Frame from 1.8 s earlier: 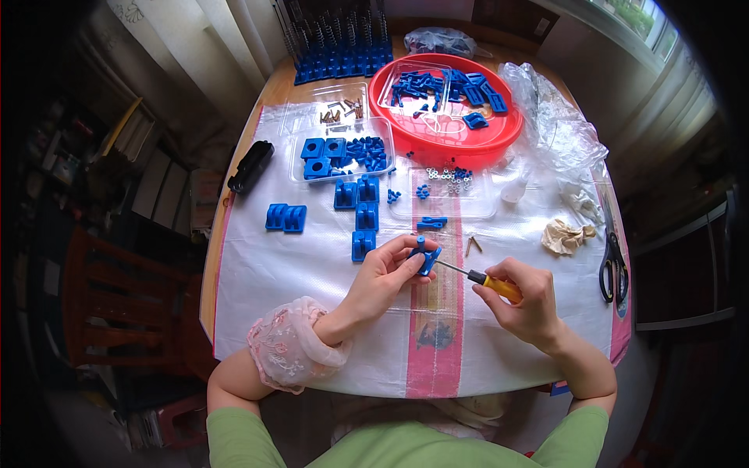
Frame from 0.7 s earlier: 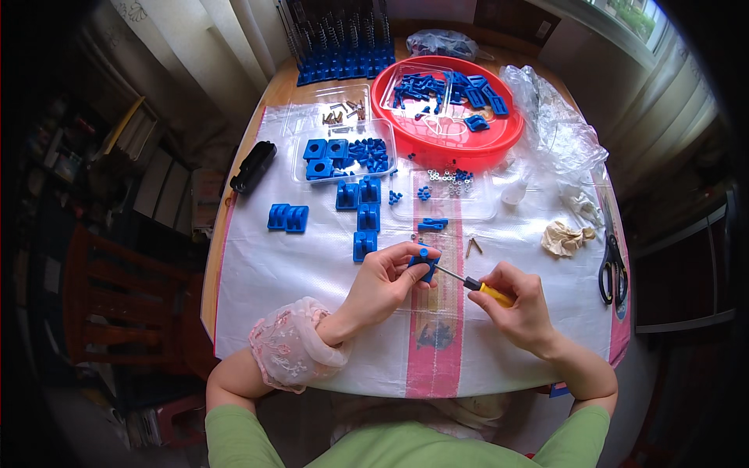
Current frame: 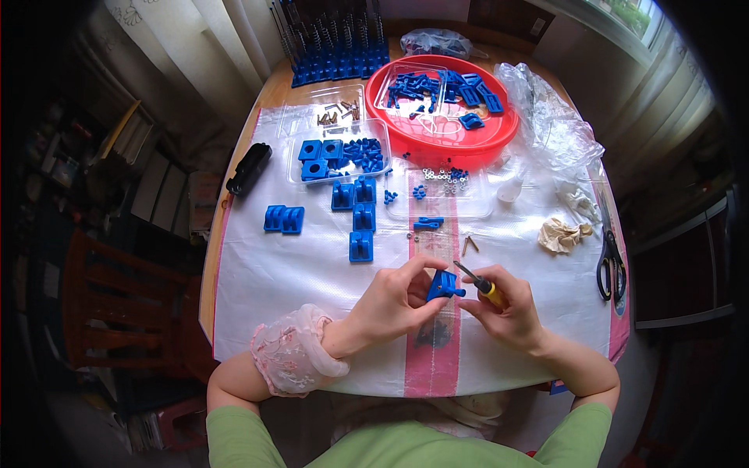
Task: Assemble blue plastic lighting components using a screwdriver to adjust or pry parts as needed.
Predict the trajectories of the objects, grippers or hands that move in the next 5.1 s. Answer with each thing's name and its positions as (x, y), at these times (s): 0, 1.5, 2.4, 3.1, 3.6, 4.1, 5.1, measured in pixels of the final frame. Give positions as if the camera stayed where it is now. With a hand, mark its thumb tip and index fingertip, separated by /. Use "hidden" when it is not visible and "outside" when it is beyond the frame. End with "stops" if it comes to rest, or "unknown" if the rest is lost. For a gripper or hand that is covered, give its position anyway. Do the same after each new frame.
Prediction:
yellow-handled screwdriver: (483, 285) (480, 316) (488, 312) (473, 314) (474, 306) (471, 304) (487, 266)
blue plastic bracket with stem: (444, 287) (445, 307) (322, 197) stops
blue plastic bracket base: (293, 220) (293, 220) (293, 220) (293, 220) (294, 220) (296, 240) (447, 273)
left hand: (442, 303)/(447, 266) (450, 318)/(457, 305) (331, 205)/(335, 189) (317, 198)/(310, 192) (295, 215)/(292, 198) (295, 254)/(296, 225) (429, 281)/(439, 244)
right hand: (466, 302)/(469, 278) (462, 319)/(462, 304) (473, 314)/(473, 282) (469, 314)/(462, 299) (470, 307)/(465, 297) (472, 304)/(465, 295) (481, 272)/(484, 261)

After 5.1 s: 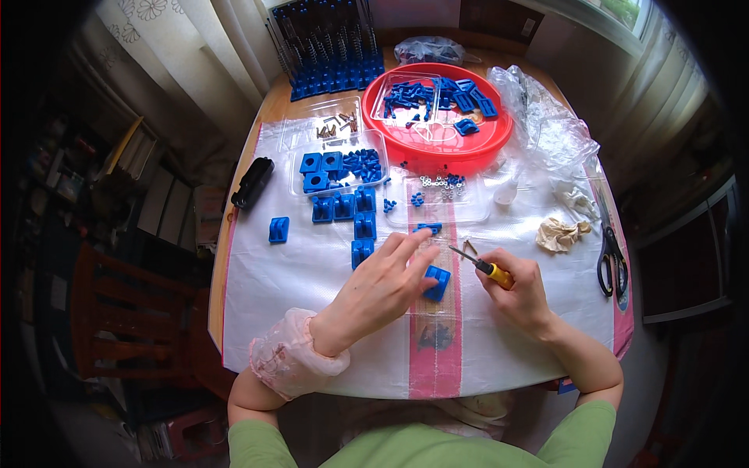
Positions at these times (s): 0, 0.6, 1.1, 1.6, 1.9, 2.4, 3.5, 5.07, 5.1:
yellow-handled screwdriver: (486, 268) (511, 235) (505, 245) stops
blue plastic bracket base: (435, 283) (435, 283) (435, 283) (435, 283) (435, 283) (439, 281) (452, 299) (455, 283) (456, 282)
small blue plastic stem: (426, 232) (422, 236) (427, 240) (466, 286) (471, 285) (477, 284) (461, 299) hidden hidden
left hand: (429, 285)/(437, 249) (403, 261)/(416, 242) (410, 254)/(419, 246) (449, 306)/(461, 293) (450, 311)/(466, 291) (431, 308)/(441, 262) (453, 315)/(459, 295) (452, 295)/(459, 279) (449, 290)/(458, 275)
right hand: (480, 274)/(483, 264) (519, 254)/(517, 218) (506, 265)/(513, 227) (478, 293)/(470, 275) (472, 299)/(469, 287) (469, 290)/(471, 283) (467, 305)/(468, 295) (479, 289)/(479, 266) (483, 278)/(481, 255)

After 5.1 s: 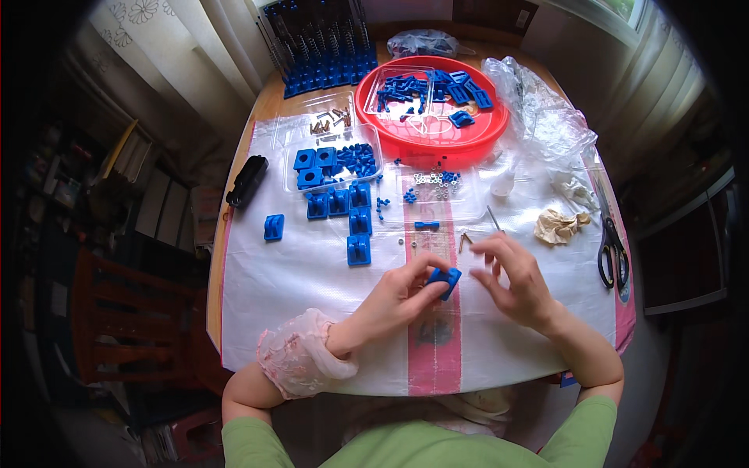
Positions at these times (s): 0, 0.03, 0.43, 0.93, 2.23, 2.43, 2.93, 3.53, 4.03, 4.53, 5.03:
blue plastic bracket base: (445, 282) (446, 281) (442, 279) (447, 289) (457, 322) (457, 324) (461, 330) (461, 335) (460, 329) stops
small blue plastic stem: hidden hidden (430, 259) (436, 266) (463, 297) (462, 300) (461, 304) (460, 309) (460, 302) stops
brass screw: (461, 243) (461, 243) (463, 247) (467, 264) (472, 268) stops
left hand: (445, 292)/(452, 275) (443, 287)/(451, 271) (432, 269)/(453, 264) (439, 279)/(456, 270) (449, 309)/(469, 304) (451, 312)/(468, 309) (452, 319)/(471, 312) (453, 322)/(471, 320) (452, 315)/(471, 314) stops
right hand: (473, 285)/(472, 262) (477, 273)/(474, 250) (488, 269)/(475, 241) (490, 269)/(482, 256) (464, 298)/(455, 292) (460, 307)/(453, 303) (458, 314)/(455, 312) (458, 317)/(456, 316) (458, 310)/(454, 311) stops

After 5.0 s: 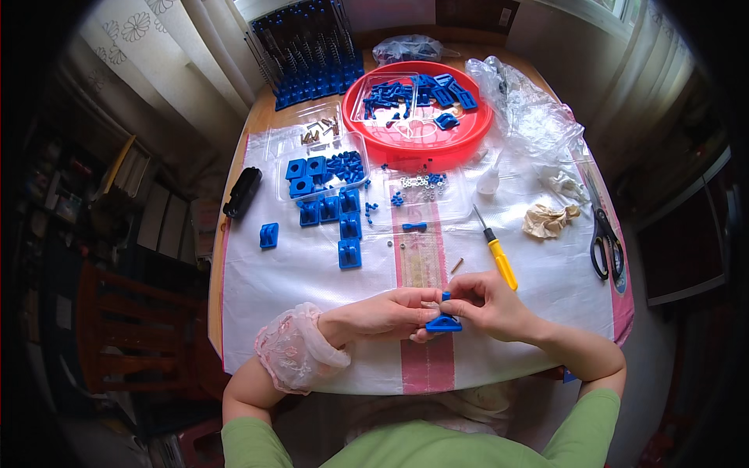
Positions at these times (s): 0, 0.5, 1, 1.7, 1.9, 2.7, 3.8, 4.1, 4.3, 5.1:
blue plastic bracket base: (444, 323) (439, 310) (432, 283) (413, 265) (414, 264) (431, 272) (444, 303) (442, 296) (439, 284) (442, 287)
small blue plastic stem: (446, 298) (437, 288) (424, 263) (404, 245) (405, 244) (417, 256) (439, 296) (443, 285) (436, 273) (437, 283)
left hand: (438, 311)/(459, 308) (432, 300)/(453, 297) (419, 273)/(434, 262) (399, 253)/(420, 246) (399, 253)/(418, 246) (418, 271)/(429, 254) (433, 306)/(447, 290) (431, 296)/(443, 281) (428, 286)/(438, 267) (433, 295)/(440, 269)
right hand: (443, 306)/(442, 307) (461, 285)/(444, 276) (478, 291)/(446, 268) (465, 287)/(451, 274) (463, 288)/(452, 277) (464, 281)/(465, 274) (450, 309)/(461, 289) (449, 301)/(458, 286) (455, 289)/(459, 282) (459, 288)/(454, 274)

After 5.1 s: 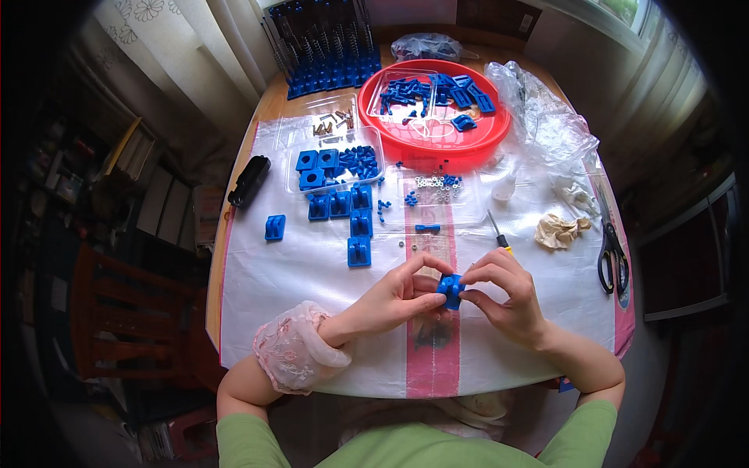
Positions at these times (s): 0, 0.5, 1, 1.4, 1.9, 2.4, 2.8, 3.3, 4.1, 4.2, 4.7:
yellow-handled screwdriver: (502, 242) (502, 242) (502, 242) (502, 242) (502, 242) (502, 242) (502, 242) (502, 242) (505, 239) (502, 238) (458, 280)
blue plastic bracket base: (451, 291) (446, 305) (442, 301) (442, 302) (446, 293) (446, 297) (448, 294) (449, 290) (426, 250) (425, 249) (419, 243)
small blue plastic stem: (446, 287) (457, 298) (455, 295) (455, 296) (458, 287) (457, 291) (457, 287) (453, 278) (410, 237) (409, 235) (405, 232)
small metal nut: (401, 243) (401, 243) (416, 255) (428, 265) (444, 278) hidden hidden hidden hidden hidden hidden
left hand: (441, 299)/(449, 273) (439, 298)/(445, 274) (394, 251)/(397, 245) (394, 249)/(397, 245) (434, 279)/(441, 270) (436, 288)/(443, 280) (443, 294)/(448, 281) (439, 284)/(443, 277) (411, 246)/(417, 243) (410, 245)/(415, 242) (404, 241)/(408, 238)
right hand: (468, 293)/(464, 279) (458, 312)/(450, 286) (457, 310)/(452, 286) (456, 311)/(450, 286) (458, 304)/(455, 279) (458, 306)/(456, 282) (459, 303)/(460, 280) (458, 302)/(459, 274) (512, 256)/(514, 237) (508, 256)/(507, 235) (467, 297)/(469, 267)

